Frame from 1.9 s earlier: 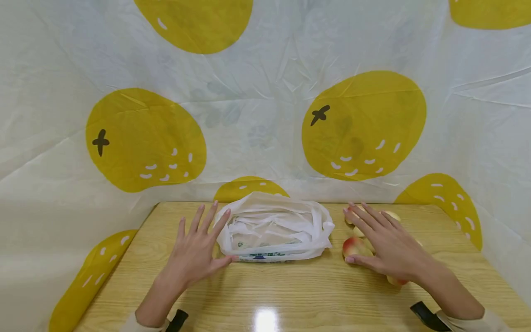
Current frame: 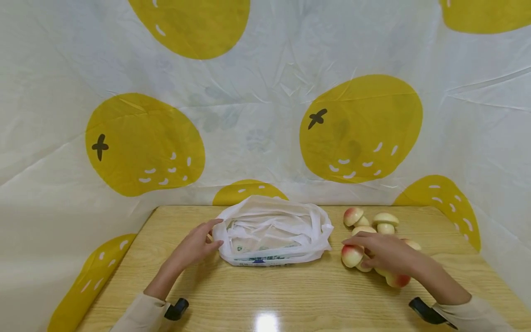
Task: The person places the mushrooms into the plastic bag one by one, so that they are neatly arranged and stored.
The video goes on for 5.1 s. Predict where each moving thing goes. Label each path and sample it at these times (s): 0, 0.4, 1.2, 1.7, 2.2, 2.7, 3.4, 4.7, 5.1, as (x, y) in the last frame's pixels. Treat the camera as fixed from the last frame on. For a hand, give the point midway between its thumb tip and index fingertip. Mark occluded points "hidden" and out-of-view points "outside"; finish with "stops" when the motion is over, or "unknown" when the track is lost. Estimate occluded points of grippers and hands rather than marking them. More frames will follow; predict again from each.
cream mushroom with red-tipped cap: (355, 257) (355, 257) (348, 248) (333, 234) (313, 221) (288, 210) (265, 212) (249, 220) (247, 222)
right hand: (358, 257) (358, 256) (350, 250) (335, 235) (315, 222) (291, 211) (267, 212) (252, 222) (254, 221)

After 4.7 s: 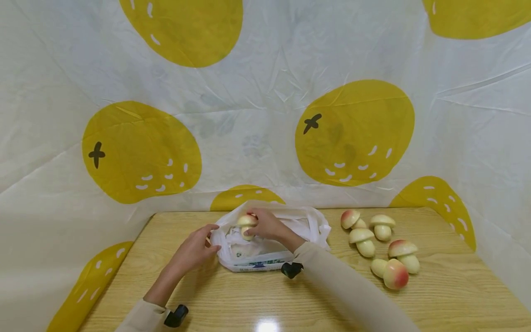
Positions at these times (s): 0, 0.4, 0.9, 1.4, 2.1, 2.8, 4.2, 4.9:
right hand: (249, 226) (251, 226) (260, 222) (288, 217) (338, 226) (363, 235) (364, 241) (363, 242)

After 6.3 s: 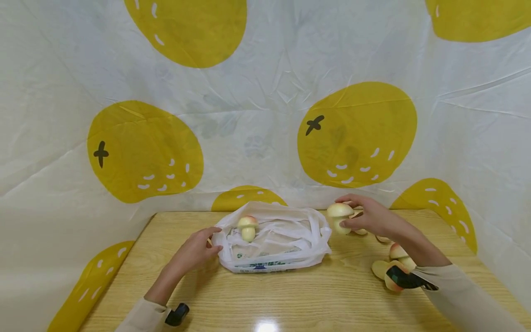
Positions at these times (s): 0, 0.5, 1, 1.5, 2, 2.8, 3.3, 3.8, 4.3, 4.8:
cream mushroom with pale cap: (340, 217) (316, 208) (291, 210) (276, 215) (270, 220) (268, 227) stops
right hand: (343, 214) (319, 206) (294, 208) (278, 213) (273, 219) (272, 225) (277, 220) (291, 215) (309, 215) (330, 214)

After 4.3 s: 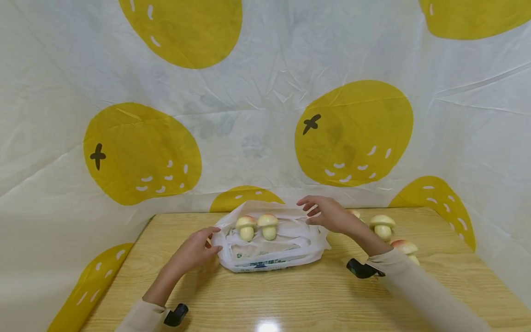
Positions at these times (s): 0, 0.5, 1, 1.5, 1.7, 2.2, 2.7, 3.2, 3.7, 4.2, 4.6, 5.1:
cream mushroom with red-tipped cap: (354, 216) (354, 216) (354, 216) (354, 216) (354, 216) (353, 220) (353, 223) (352, 221) (346, 212) (337, 203) (327, 201) (316, 201)
right hand: (308, 214) (328, 213) (345, 211) (354, 216) (357, 217) (360, 220) (358, 223) (355, 221) (348, 212) (340, 204) (331, 201) (319, 201)

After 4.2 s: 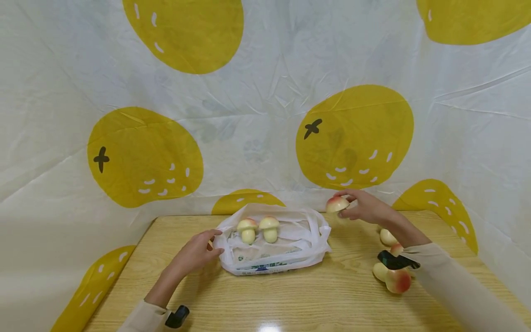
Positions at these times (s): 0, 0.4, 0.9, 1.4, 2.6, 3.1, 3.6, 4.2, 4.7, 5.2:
cream mushroom with red-tipped cap: (338, 207) (327, 204) (317, 204) (303, 209) (291, 225) stops
right hand: (341, 207) (332, 204) (320, 204) (306, 207) (296, 223) (297, 223) (305, 221) (334, 216) (358, 214) (379, 215)

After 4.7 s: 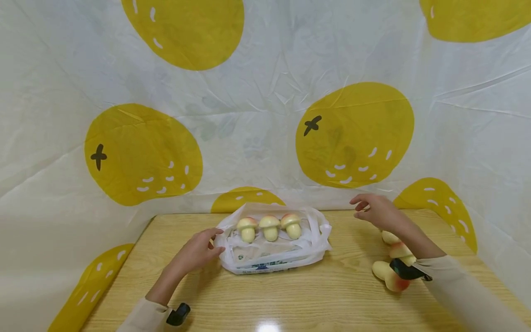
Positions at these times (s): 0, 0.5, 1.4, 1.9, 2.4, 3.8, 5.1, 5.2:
cream mushroom with faintly blushed cap: (391, 234) (391, 234) (388, 230) (388, 230) (385, 230) (368, 216) (323, 211) (318, 211)
right hand: (358, 212) (379, 214) (400, 221) (397, 225) (392, 224) (370, 213) (324, 209) (320, 209)

